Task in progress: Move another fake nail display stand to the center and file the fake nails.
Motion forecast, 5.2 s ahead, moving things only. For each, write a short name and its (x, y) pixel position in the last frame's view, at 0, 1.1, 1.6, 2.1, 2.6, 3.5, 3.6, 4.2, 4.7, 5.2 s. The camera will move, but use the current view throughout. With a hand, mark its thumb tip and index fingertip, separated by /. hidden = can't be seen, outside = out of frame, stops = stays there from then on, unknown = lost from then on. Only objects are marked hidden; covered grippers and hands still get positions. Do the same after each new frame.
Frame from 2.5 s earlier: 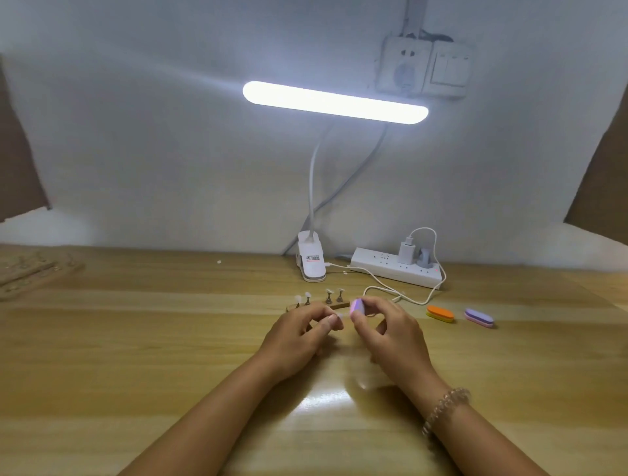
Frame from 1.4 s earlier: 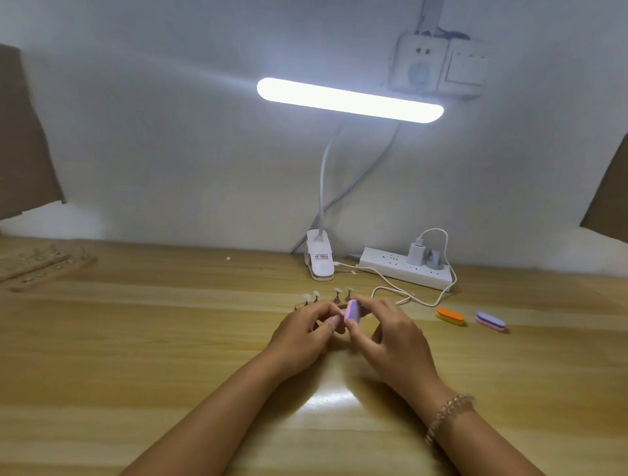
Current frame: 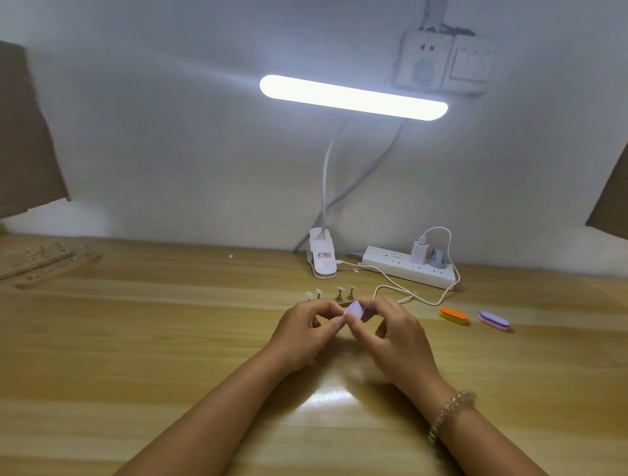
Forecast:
purple and pink nail buffer: (354, 311) (357, 312) (354, 311) (355, 309) (343, 318) (344, 318) (353, 311) (352, 311) (345, 319) (359, 308)
right hand: (348, 316)/(353, 307) (348, 320)/(353, 305) (344, 321)/(348, 295) (349, 321)/(352, 293) (338, 332)/(339, 304) (338, 332)/(339, 300) (348, 321)/(351, 294) (347, 322)/(349, 292) (341, 332)/(340, 302) (352, 321)/(354, 294)

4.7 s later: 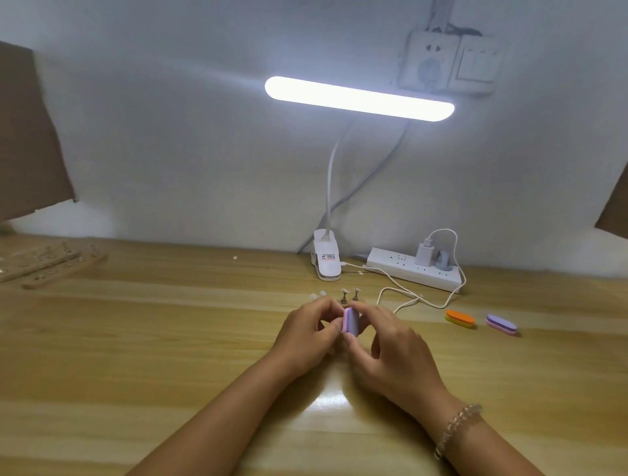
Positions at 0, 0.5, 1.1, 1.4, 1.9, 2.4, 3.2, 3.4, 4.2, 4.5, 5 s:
purple and pink nail buffer: (350, 322) (364, 311) (360, 313) (360, 313) (364, 312) (352, 317) (367, 312) (366, 313) (360, 319) stops
left hand: (340, 319)/(347, 322) (346, 316)/(352, 321) (347, 320)/(357, 327) (346, 318)/(356, 327) (347, 317)/(357, 326) (344, 321)/(357, 323) (347, 320)/(356, 328) (350, 323)/(358, 329) (343, 324)/(356, 325) (343, 320)/(354, 321) (343, 318)/(355, 319)
right hand: (346, 335)/(345, 304) (357, 324)/(359, 296) (356, 325)/(355, 298) (356, 326)/(355, 297) (360, 323)/(360, 298) (347, 333)/(347, 301) (368, 327)/(370, 307) (362, 325)/(363, 304) (354, 331)/(357, 309) (353, 329)/(353, 308) (353, 333)/(351, 301)

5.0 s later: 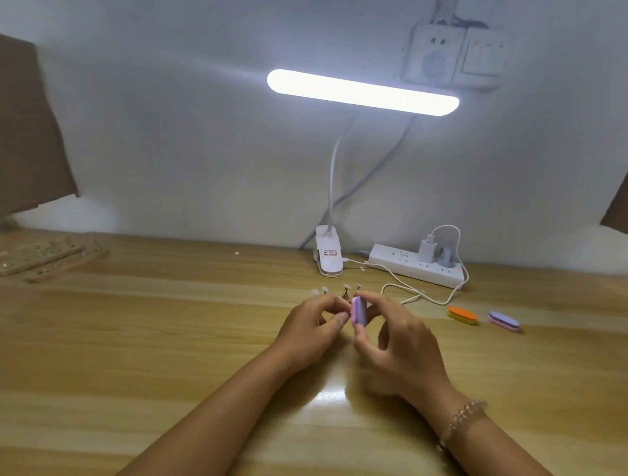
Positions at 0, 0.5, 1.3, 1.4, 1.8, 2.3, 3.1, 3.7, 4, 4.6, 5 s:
purple and pink nail buffer: (358, 311) (361, 309) (368, 305) (360, 308) (359, 311) (356, 308) (365, 308) (375, 300) (376, 301) (371, 304) (371, 303)
fake nail on metal holder: (349, 313) (350, 312) (352, 313) (350, 311) (349, 312) (350, 312) (351, 312) (338, 265) (344, 286) (336, 289) (336, 290)
left hand: (344, 314)/(356, 315) (345, 316)/(354, 312) (346, 312)/(355, 314) (345, 313)/(355, 312) (344, 313)/(352, 313) (344, 313)/(355, 315) (347, 314)/(354, 315) (342, 263)/(340, 265) (347, 289)/(344, 291) (346, 293)/(336, 293) (351, 284)/(344, 280)
right hand: (354, 328)/(353, 297) (356, 324)/(354, 291) (364, 318)/(365, 291) (356, 324)/(355, 292) (354, 326)/(353, 296) (353, 327)/(352, 292) (360, 320)/(360, 290) (368, 312)/(374, 293) (369, 311)/(376, 293) (362, 314)/(369, 293) (364, 315)/(371, 294)

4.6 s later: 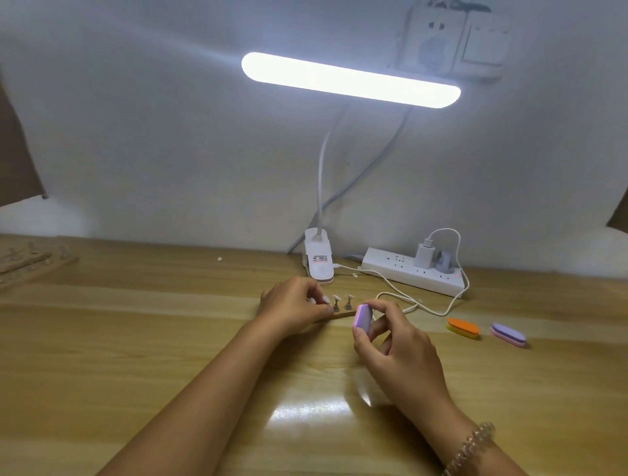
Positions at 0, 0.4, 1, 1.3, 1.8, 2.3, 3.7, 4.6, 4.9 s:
purple and pink nail buffer: (362, 319) (363, 318) (362, 316) (341, 339) (343, 341) (351, 337) (346, 346) (341, 339) (343, 337)
fake nail on metal holder: (337, 303) (337, 299) (336, 320) (327, 340) (330, 343) (333, 345) hidden (322, 349) (326, 347)
left hand: (335, 304)/(325, 305) (341, 295)/(334, 289) (337, 321)/(338, 322) (333, 338)/(345, 344) (331, 350)/(348, 343) (333, 345)/(345, 347) (333, 347)/(347, 341) (331, 340)/(343, 339) (331, 339)/(341, 332)
right hand: (352, 331)/(360, 307) (355, 332)/(363, 308) (354, 331)/(361, 313) (335, 360)/(334, 321) (335, 357)/(341, 337) (340, 349)/(353, 336) (330, 363)/(358, 344) (331, 357)/(349, 335) (332, 356)/(351, 336)

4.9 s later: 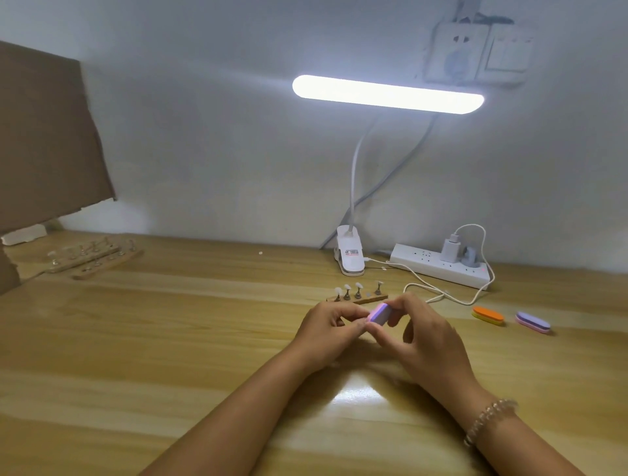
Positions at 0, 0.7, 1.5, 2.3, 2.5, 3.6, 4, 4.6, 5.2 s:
fake nail on metal holder: (365, 322) (373, 317) hidden (374, 313) (372, 310) (372, 312) (372, 312) (365, 311) (370, 312)
right hand: (370, 329)/(385, 315) (379, 317)/(385, 315) (365, 332)/(382, 324) (377, 315)/(384, 303) (376, 319)/(383, 301) (368, 324)/(374, 303) (375, 315)/(382, 299) (368, 322)/(375, 304) (369, 321)/(376, 312)

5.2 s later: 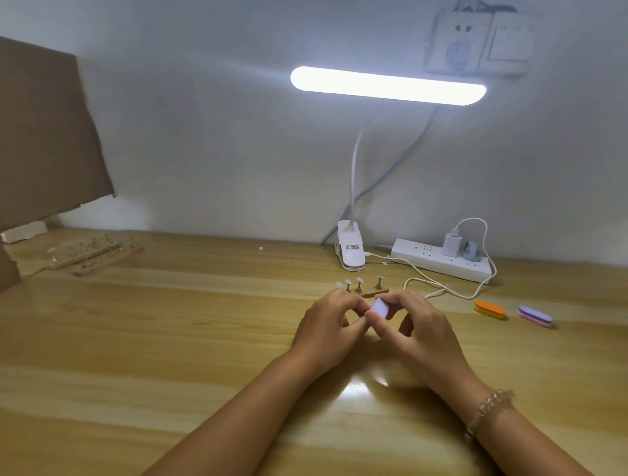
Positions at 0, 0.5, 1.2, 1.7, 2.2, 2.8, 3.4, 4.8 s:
purple and pink nail buffer: (379, 309) (389, 304) (388, 303) (376, 309) (376, 310) (412, 294) (404, 294) (384, 312)
fake nail on metal holder: (371, 307) (376, 308) (370, 302) hidden hidden (379, 259) (374, 280) (371, 281)
fake nail on metal holder: (380, 283) (380, 283) (380, 283) (380, 283) (380, 283) (380, 283) (380, 283) (369, 315)
left hand: (373, 317)/(370, 318) (372, 312)/(371, 313) (367, 302)/(373, 306) (369, 314)/(368, 312) (369, 310)/(370, 308) (380, 265)/(377, 263) (373, 287)/(378, 286) (372, 324)/(379, 321)
right hand: (369, 315)/(377, 306) (377, 312)/(386, 299) (381, 310)/(387, 299) (367, 318)/(375, 305) (367, 318)/(380, 307) (404, 292)/(409, 295) (394, 293)/(401, 296) (373, 320)/(391, 313)

